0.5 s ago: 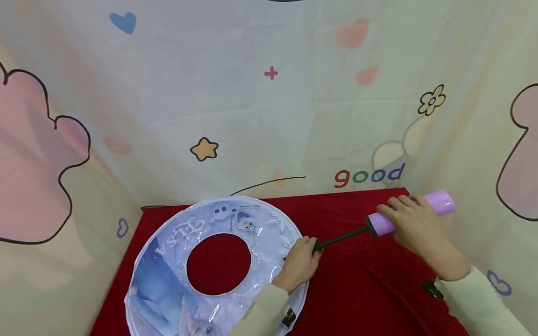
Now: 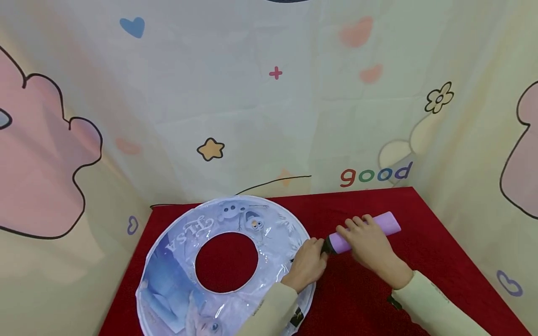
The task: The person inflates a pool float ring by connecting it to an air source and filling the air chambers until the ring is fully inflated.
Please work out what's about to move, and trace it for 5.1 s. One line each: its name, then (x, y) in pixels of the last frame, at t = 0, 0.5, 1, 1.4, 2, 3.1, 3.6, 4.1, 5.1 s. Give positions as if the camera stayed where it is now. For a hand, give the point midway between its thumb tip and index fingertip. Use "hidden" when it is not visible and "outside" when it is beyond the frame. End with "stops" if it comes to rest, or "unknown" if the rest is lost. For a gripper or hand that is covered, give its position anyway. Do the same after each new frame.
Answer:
purple hand air pump: (345, 241) (390, 233) (354, 249) (392, 233) (359, 247) (378, 235) (346, 243) (403, 229) (394, 232)

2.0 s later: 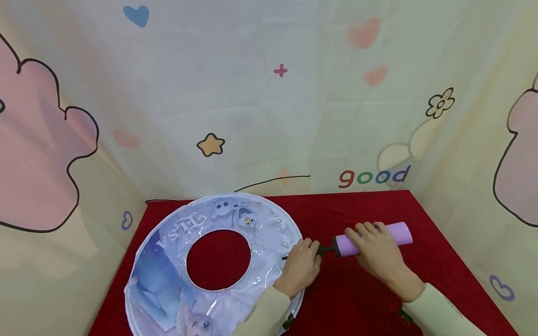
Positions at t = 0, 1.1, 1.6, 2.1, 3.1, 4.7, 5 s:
purple hand air pump: (351, 245) (369, 234) (339, 241) (392, 228) (384, 231) (337, 236) (378, 223)
right hand: (352, 236) (368, 227) (341, 230) unknown

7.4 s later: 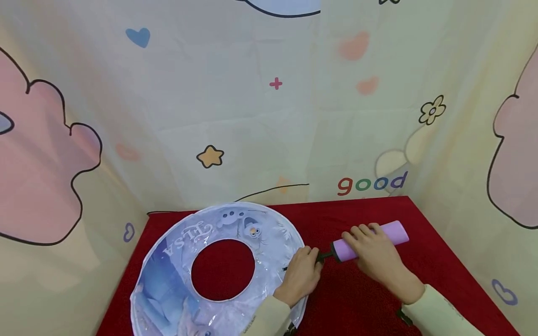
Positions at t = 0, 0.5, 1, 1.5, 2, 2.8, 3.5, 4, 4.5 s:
purple hand air pump: (348, 248) (349, 248) (377, 233) (335, 248) (374, 235) (378, 232) (348, 241) (342, 244) (358, 241)
right hand: (349, 240) (353, 238) (371, 228) (338, 239) (364, 230) (373, 226) (348, 233) (343, 235) (357, 233)

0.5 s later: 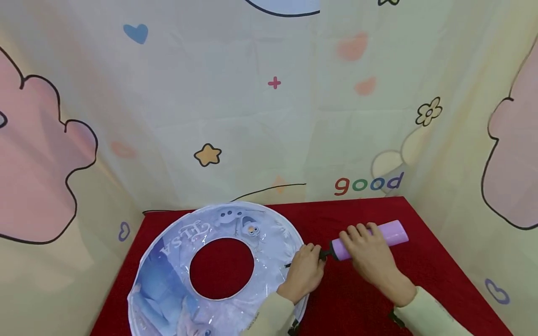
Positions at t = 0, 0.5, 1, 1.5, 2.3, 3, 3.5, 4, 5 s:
purple hand air pump: (346, 247) (373, 233) (333, 247) (371, 234) (374, 232) (345, 241) (339, 244) (355, 240) (379, 234)
left hand: (320, 253) (315, 253) (315, 253) (316, 253) (312, 255) (309, 252) (318, 249) (314, 253) (315, 253)
right hand: (350, 237) (368, 228) (335, 239) (360, 230) (370, 226) (345, 233) (340, 234) (354, 232) unknown

